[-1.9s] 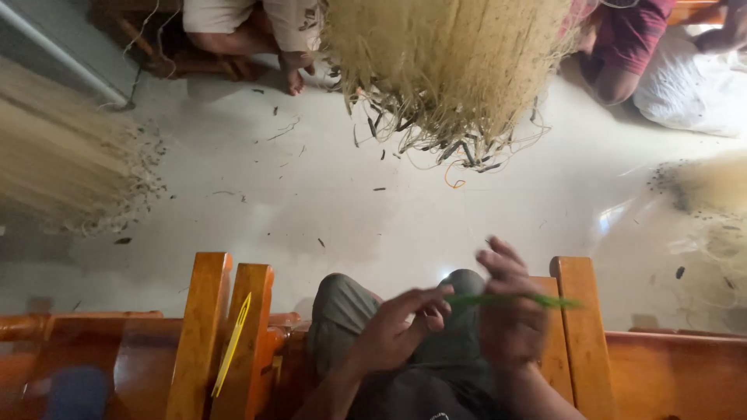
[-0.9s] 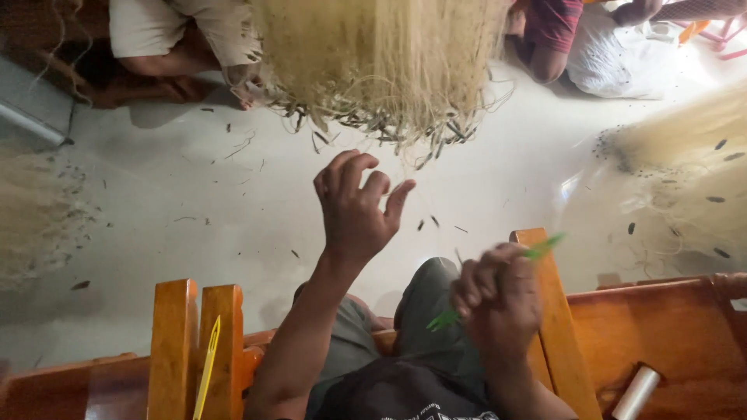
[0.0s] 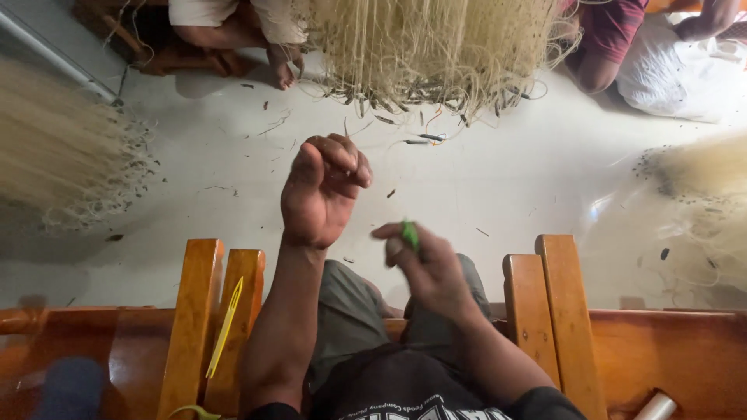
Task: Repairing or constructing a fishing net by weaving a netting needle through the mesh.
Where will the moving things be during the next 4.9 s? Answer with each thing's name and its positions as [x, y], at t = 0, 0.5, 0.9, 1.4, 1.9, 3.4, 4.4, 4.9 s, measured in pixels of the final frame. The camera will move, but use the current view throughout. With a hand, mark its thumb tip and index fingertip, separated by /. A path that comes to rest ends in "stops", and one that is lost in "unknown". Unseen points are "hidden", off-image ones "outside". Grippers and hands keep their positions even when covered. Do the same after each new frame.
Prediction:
green netting needle: [410, 236] [421, 213] [417, 215] [413, 206] [375, 172] [434, 216] [395, 161] [519, 269]
beige fishing net with sinkers: [432, 56] [421, 61] [423, 64] [419, 66] [414, 73] [419, 78] [417, 64] [420, 64]
left hand: [307, 147]/[345, 163] [314, 169]/[338, 175] [325, 179]/[312, 179] [315, 168]/[321, 160] [324, 188]/[335, 182] [361, 152]/[351, 160] [350, 181]/[356, 176] [375, 189]/[379, 182]
right hand: [392, 245]/[377, 235] [435, 205]/[391, 211] [430, 205]/[395, 204] [425, 210]/[403, 204] [375, 171]/[366, 156] [414, 212]/[405, 207] [398, 166]/[407, 140] [546, 313]/[543, 289]

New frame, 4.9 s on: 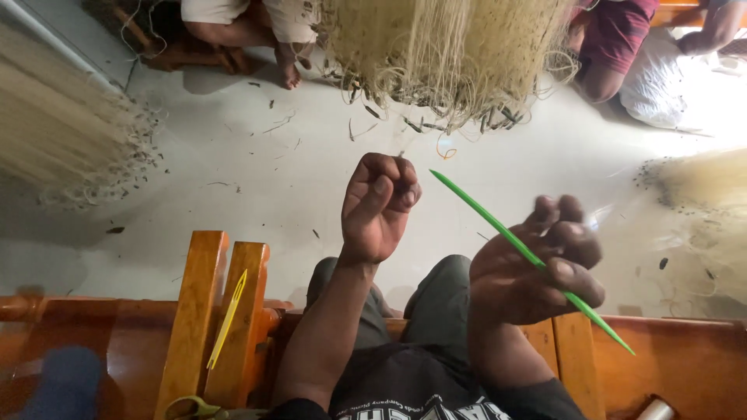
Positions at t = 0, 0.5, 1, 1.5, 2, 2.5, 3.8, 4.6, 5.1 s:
green netting needle: [531, 259] [418, 250] [433, 208] [559, 246] [470, 240] [446, 265] [448, 153] [669, 269] [449, 259]
beige fishing net with sinkers: [438, 61] [445, 63] [446, 70] [445, 73] [433, 73] [430, 73] [426, 72] [432, 70] [437, 67]
left hand: [388, 181]/[392, 175] [407, 198]/[396, 185] [384, 186]/[372, 176] [367, 187]/[352, 181] [357, 198]/[346, 187] [358, 198]/[349, 183] [337, 170]/[334, 179] [347, 153]/[348, 154] [375, 137]/[352, 128]
right hand: [557, 301]/[555, 279] [422, 255]/[433, 223] [428, 223]/[430, 185] [587, 266]/[585, 247] [456, 236]/[447, 253] [431, 263]/[436, 281] [432, 164]/[424, 141] [724, 285]/[704, 266] [441, 277]/[434, 285]

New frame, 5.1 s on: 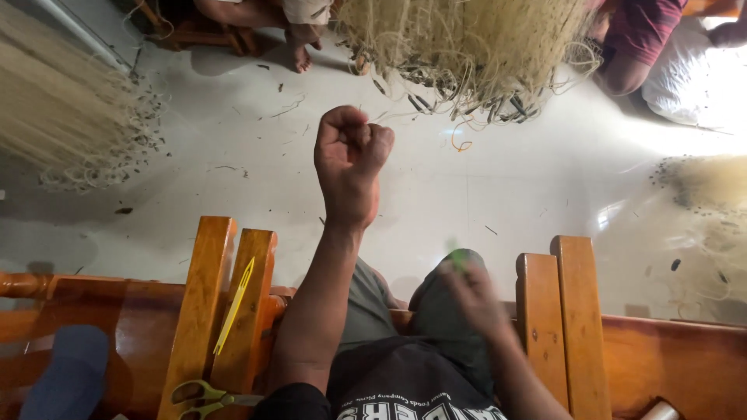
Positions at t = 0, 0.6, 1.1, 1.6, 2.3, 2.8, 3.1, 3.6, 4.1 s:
green netting needle: [459, 259] [472, 214] [447, 163] [660, 245] [567, 285] [460, 199] [434, 187] [446, 199] [573, 231]
beige fishing net with sinkers: [460, 58] [466, 58] [470, 66] [474, 64] [473, 56] [459, 57] [456, 54] [459, 56] [450, 63]
left hand: [391, 132]/[367, 121] [356, 138]/[363, 144] [381, 171]/[387, 178] [420, 169]/[416, 170] [410, 184]/[388, 170] [395, 187]/[380, 173] [391, 185]/[373, 171] [412, 183]/[395, 173] [374, 179]/[359, 170]
right hand: [450, 277]/[442, 285] [480, 222]/[456, 214] [458, 160]/[451, 148] [672, 286]/[667, 243] [566, 328]/[576, 274] [464, 209]/[451, 187] [446, 198]/[435, 187] [457, 216]/[449, 184] [552, 226]/[562, 244]

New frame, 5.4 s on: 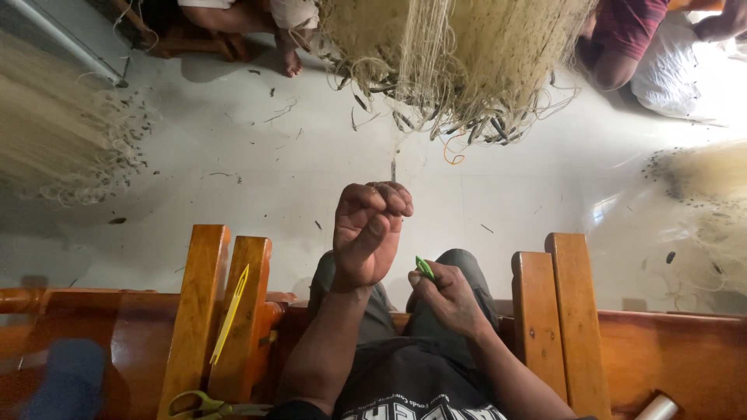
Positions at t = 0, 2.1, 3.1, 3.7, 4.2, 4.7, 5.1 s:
green netting needle: [426, 271] [575, 236] [432, 242] [409, 192] [410, 359] [431, 201] [452, 251]
left hand: [384, 221]/[378, 207] [366, 160]/[353, 158] [316, 166]/[324, 173] [351, 194]/[356, 195] [379, 180]/[378, 170] [376, 194]/[363, 181] [390, 186]/[372, 182]
right hand: [417, 275]/[420, 292] [542, 251]/[544, 232] [415, 263]/[401, 267] [417, 201]/[415, 173] [382, 349]/[386, 351] [441, 210]/[430, 194] [436, 250]/[430, 223]

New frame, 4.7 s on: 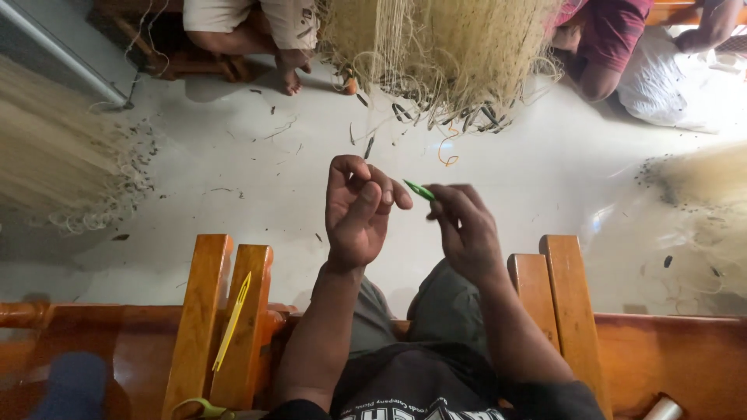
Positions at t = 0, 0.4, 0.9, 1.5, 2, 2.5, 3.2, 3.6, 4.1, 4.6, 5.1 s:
green netting needle: [427, 195] [448, 235] [459, 218] [450, 246] [450, 262] [476, 279] [415, 175] [513, 244] [449, 262] [433, 207] [413, 174]
left hand: [375, 186]/[362, 175] [389, 181]/[371, 177] [369, 198]/[353, 188] [366, 203]/[355, 189] [371, 210]/[365, 197] [373, 208]/[352, 198] [361, 174]/[352, 182] [383, 162]/[372, 165] [394, 160]/[364, 154] [329, 165]/[347, 177] [366, 184]/[378, 188]
right hand: [437, 204]/[427, 189] [432, 234]/[426, 210] [443, 222]/[437, 222] [434, 253]/[431, 269] [436, 264]/[439, 280] [452, 278]/[457, 291] [412, 175]/[417, 136] [492, 243]/[483, 220] [437, 270]/[429, 255] [447, 210]/[422, 212] [406, 183]/[439, 136]

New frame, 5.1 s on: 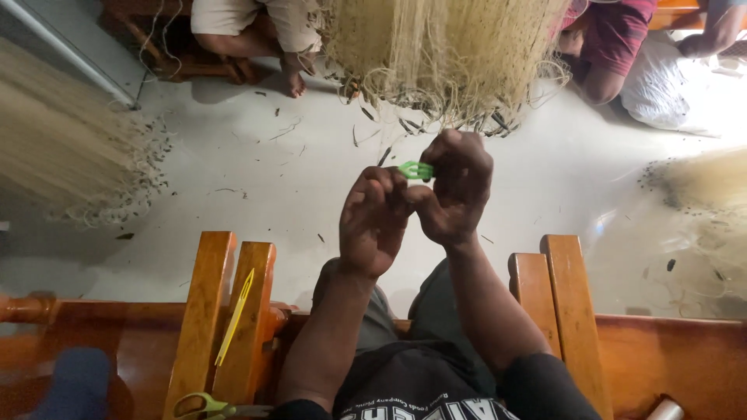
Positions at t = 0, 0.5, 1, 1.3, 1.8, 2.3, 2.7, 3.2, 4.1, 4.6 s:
green netting needle: [420, 171] [412, 297] [423, 198] [489, 255] [447, 239] [429, 260] [426, 271] [446, 287] [399, 194] [611, 228]
left hand: [373, 182]/[385, 186] [394, 187]/[381, 175] [375, 182]/[365, 175] [389, 185]/[374, 185] [370, 210]/[356, 202] [379, 222]/[369, 215] [385, 228]/[376, 221] [391, 210]/[366, 201] [386, 182]/[380, 189] [376, 177]/[371, 180]
right hand: [414, 181]/[446, 135] [408, 290]/[401, 281] [430, 202]/[424, 185] [472, 257]/[453, 241] [426, 236]/[419, 246] [416, 267]/[410, 280] [414, 272]/[421, 290] [426, 279]/[441, 293] [406, 207]/[422, 156] [628, 245]/[612, 230]

